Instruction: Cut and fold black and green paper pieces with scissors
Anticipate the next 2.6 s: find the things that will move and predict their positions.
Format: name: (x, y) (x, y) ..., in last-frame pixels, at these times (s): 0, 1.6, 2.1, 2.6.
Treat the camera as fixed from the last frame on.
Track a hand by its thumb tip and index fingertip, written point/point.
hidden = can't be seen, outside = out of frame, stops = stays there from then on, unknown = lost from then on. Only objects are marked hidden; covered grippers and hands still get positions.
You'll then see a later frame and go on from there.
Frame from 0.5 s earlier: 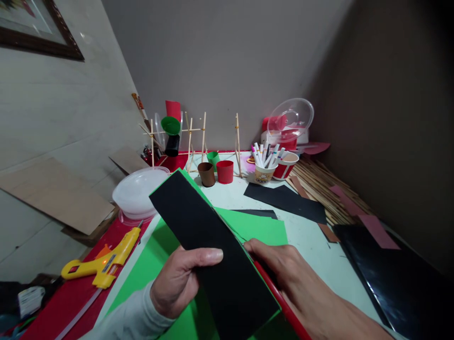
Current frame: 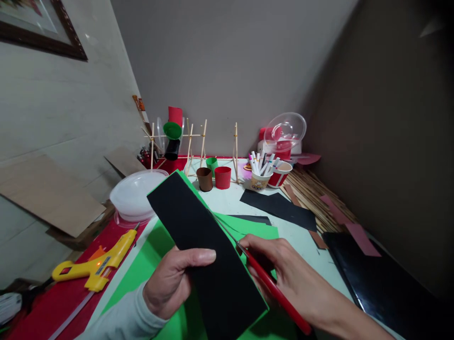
black paper strip: (206, 253) (213, 259) (211, 257) (209, 255)
green paper strip: (228, 236) (229, 243) (230, 246) (232, 249)
red-handled scissors: (258, 270) (273, 255) (258, 278) (255, 275)
left hand: (219, 253)/(220, 247) (205, 229)/(202, 227) unknown
right hand: (238, 273)/(248, 270) (247, 266)/(251, 259) (243, 280)/(238, 273) (237, 268)/(238, 266)

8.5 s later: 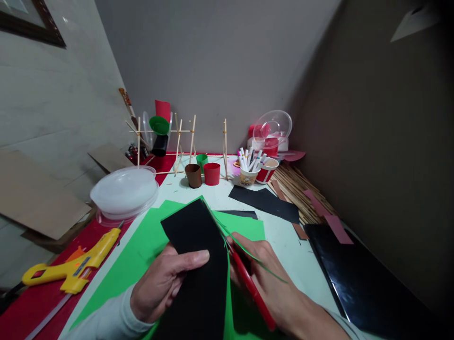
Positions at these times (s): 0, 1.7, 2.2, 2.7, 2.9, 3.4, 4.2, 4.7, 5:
black paper strip: (202, 274) (176, 271) (181, 269) (180, 268) (181, 281) (193, 285) (216, 260) (223, 232) (217, 233)
green paper strip: (228, 274) (200, 274) hidden hidden hidden (215, 217) (228, 235) (237, 248) (243, 244)
red-handled scissors: (240, 266) (266, 228) (283, 251) stops
thin green paper sliver: (254, 257) (224, 263) (211, 266) hidden hidden hidden hidden hidden hidden
left hand: (203, 252)/(196, 272) (188, 241)/(183, 241) (195, 244)/(180, 241) (194, 243)/(181, 240) (197, 251)/(186, 240) (214, 246)/(215, 249) (215, 256)/(204, 277) (201, 234)/(192, 250) unknown
right hand: (227, 256)/(235, 272) (279, 235)/(272, 228) (212, 274)/(208, 237) outside (251, 260)/(239, 246) (205, 230)/(210, 229) (241, 199)/(242, 208) (263, 187)/(259, 192) (264, 185)/(257, 191)

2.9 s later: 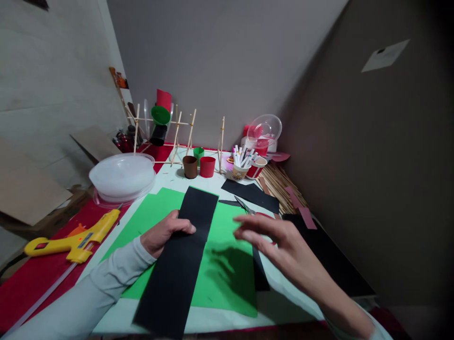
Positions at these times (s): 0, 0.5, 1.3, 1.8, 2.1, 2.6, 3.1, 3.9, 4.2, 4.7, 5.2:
black paper strip: (182, 251) (192, 257) (209, 238) (213, 214) (209, 215) (192, 263) (192, 262) (183, 253) (194, 227) (204, 217) (206, 212)
green paper strip: hidden (213, 201) (223, 216) (230, 225) (234, 224) (231, 230) (227, 237) (216, 234) (230, 183) (162, 257) (134, 171)
left hand: (196, 228)/(186, 220) (211, 223)/(211, 228) (212, 231)/(201, 247) (202, 213)/(193, 226) unknown
right hand: (242, 231)/(233, 223) (206, 209)/(209, 211) (236, 188)/(235, 196) (254, 179)/(250, 184) (255, 178)/(249, 182) (217, 207)/(213, 217) (229, 194)/(218, 212) (209, 219)/(218, 224) (228, 195)/(234, 203) (241, 190)/(245, 199) (244, 208)/(245, 199)

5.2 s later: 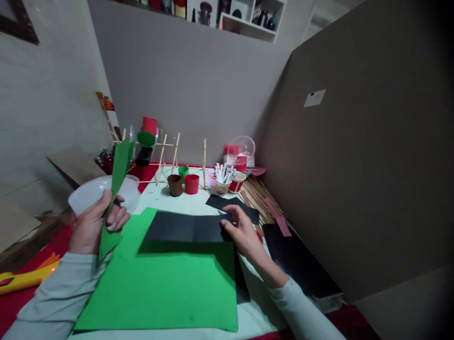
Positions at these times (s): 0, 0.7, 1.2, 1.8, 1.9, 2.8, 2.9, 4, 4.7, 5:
black paper strip: (190, 229) (179, 243) (168, 256) stops
green paper strip: (117, 194) (172, 259) (191, 202) (159, 206) (157, 206) (145, 198) (146, 198) (149, 200) (152, 204) (153, 205)
red-handled scissors: (258, 235) (258, 235) (258, 235) (237, 226) (235, 231) (218, 234) (213, 235) (214, 238) stops
left hand: (117, 190)/(123, 202) (180, 234)/(176, 242) (143, 197)/(146, 194) (166, 210)/(162, 208) (165, 209)/(162, 205) (151, 200)/(144, 198) (152, 201)/(146, 197) (156, 203)/(151, 199) unknown
right hand: (223, 222)/(224, 212) (201, 231)/(201, 237) (221, 201)/(220, 211) (232, 227)/(237, 230) (240, 236)/(242, 239) unknown

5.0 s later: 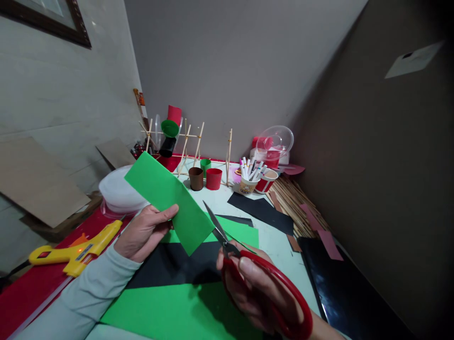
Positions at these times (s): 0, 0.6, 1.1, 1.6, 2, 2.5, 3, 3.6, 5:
green paper strip: (170, 199) (175, 203) (177, 204) (181, 209) (183, 212) (181, 214) (174, 213) (178, 225) (182, 236)
left hand: (183, 208)/(176, 211) (187, 212)/(182, 217) (188, 213)/(186, 217) (190, 215)/(190, 214) (189, 218)/(188, 213) (187, 218)/(185, 212) (179, 219)/(179, 196) (181, 227)/(187, 204) (184, 234)/(195, 218)
right hand: (239, 253)/(221, 269) (230, 257)/(218, 267) (228, 252)/(221, 262) (231, 248)/(220, 253) (235, 255)/(213, 236) (238, 255)/(207, 234) (246, 251)/(202, 232) (253, 261)/(205, 232) (252, 246)/(217, 227)

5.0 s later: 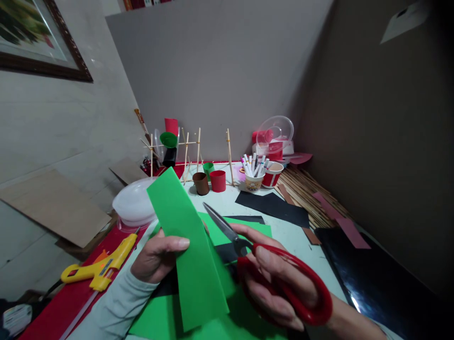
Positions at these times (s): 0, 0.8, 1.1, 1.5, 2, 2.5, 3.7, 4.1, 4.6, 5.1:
green paper strip: (190, 242) (209, 284) (182, 274) (167, 203) (170, 209) (174, 211) (181, 212) (178, 210) (181, 213) (186, 216)
red-handled scissors: (251, 253) (270, 219) (268, 219) (257, 233) (245, 269) (240, 265) stops
left hand: (191, 240)/(201, 223) (205, 274)/(214, 249) (206, 235)/(212, 214) (186, 215)/(183, 205) (170, 207)/(170, 193) (174, 208)/(174, 193) (186, 212)/(185, 198) (190, 213)/(189, 207) (195, 218)/(193, 218) (198, 220)/(197, 221)
right hand: (257, 245)/(224, 229) (251, 226)/(253, 213) (249, 222)/(252, 214) (246, 229)/(238, 235) (238, 274)/(220, 285) (254, 273)/(220, 282) (250, 265)/(222, 279) (238, 257)/(223, 280) (239, 267)/(226, 262) (240, 260)/(226, 256)

